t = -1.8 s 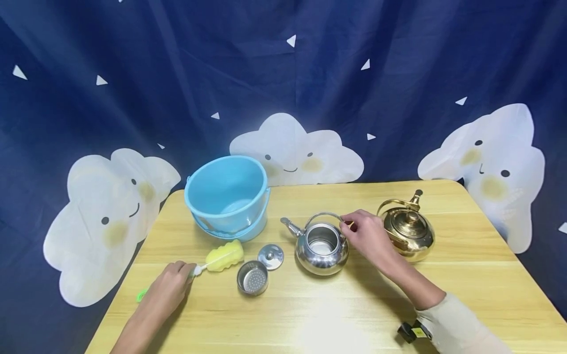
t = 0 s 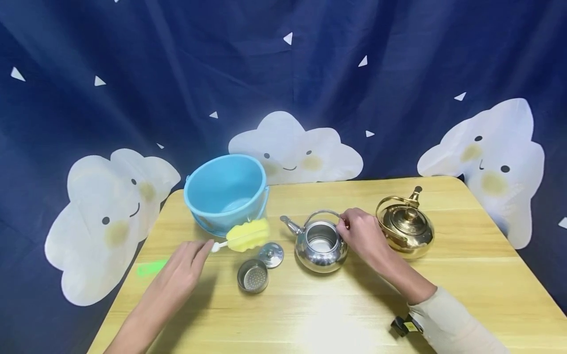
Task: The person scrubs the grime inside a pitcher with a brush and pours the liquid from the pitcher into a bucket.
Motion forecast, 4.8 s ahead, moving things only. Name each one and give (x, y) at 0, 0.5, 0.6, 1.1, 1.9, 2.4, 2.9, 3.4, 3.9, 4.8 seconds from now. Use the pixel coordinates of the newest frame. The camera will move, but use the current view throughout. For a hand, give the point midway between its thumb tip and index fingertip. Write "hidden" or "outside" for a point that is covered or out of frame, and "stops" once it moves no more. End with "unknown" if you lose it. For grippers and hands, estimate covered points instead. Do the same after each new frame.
yellow sponge brush with green handle: (207, 250) (233, 241) (238, 239) (266, 231) (282, 231) (289, 229) stops
left hand: (200, 250) (226, 238) (231, 236) (262, 228) (278, 233) (286, 235) (284, 237) (283, 232) (293, 230) (297, 237)

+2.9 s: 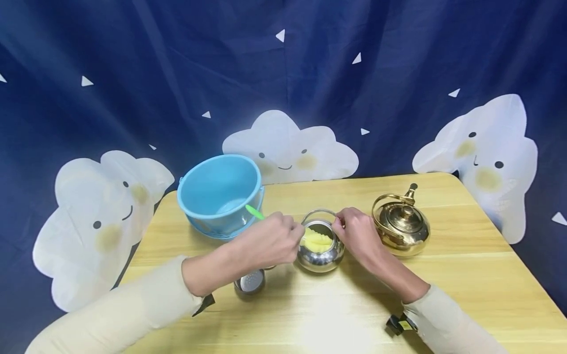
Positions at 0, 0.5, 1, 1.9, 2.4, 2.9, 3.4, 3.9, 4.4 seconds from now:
yellow sponge brush with green handle: (289, 230) (288, 226) (288, 227) (286, 230) (283, 227) (275, 224) (258, 218) (241, 220) (220, 230)
left hand: (280, 238) (279, 233) (289, 231) (293, 238) (287, 238) (277, 233) (261, 221) (239, 220) (210, 230)

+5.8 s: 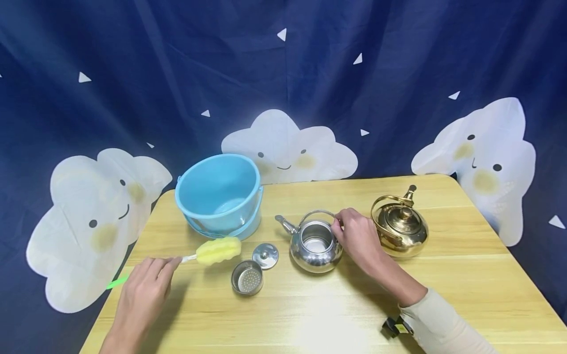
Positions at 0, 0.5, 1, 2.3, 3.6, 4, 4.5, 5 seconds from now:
yellow sponge brush with green handle: (177, 262) (175, 271) (176, 278) (181, 288) stops
left hand: (170, 263) (166, 271) (168, 281) (176, 293) (248, 245) (267, 236) (281, 224) (287, 229)

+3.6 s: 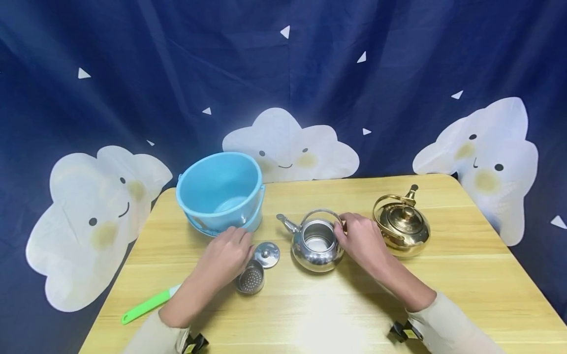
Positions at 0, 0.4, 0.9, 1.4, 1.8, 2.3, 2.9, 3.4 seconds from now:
silver metal teapot: (317, 246) (317, 246) (317, 245) (317, 246) (317, 248) (319, 230) (307, 197) (282, 170)
left hand: (249, 244) (268, 235) (283, 223) (288, 228) (289, 236) (286, 222) (272, 188) (246, 155)
right hand: (338, 221) (338, 222) (339, 222) (338, 223) (337, 223) (340, 204) (332, 170) (310, 145)

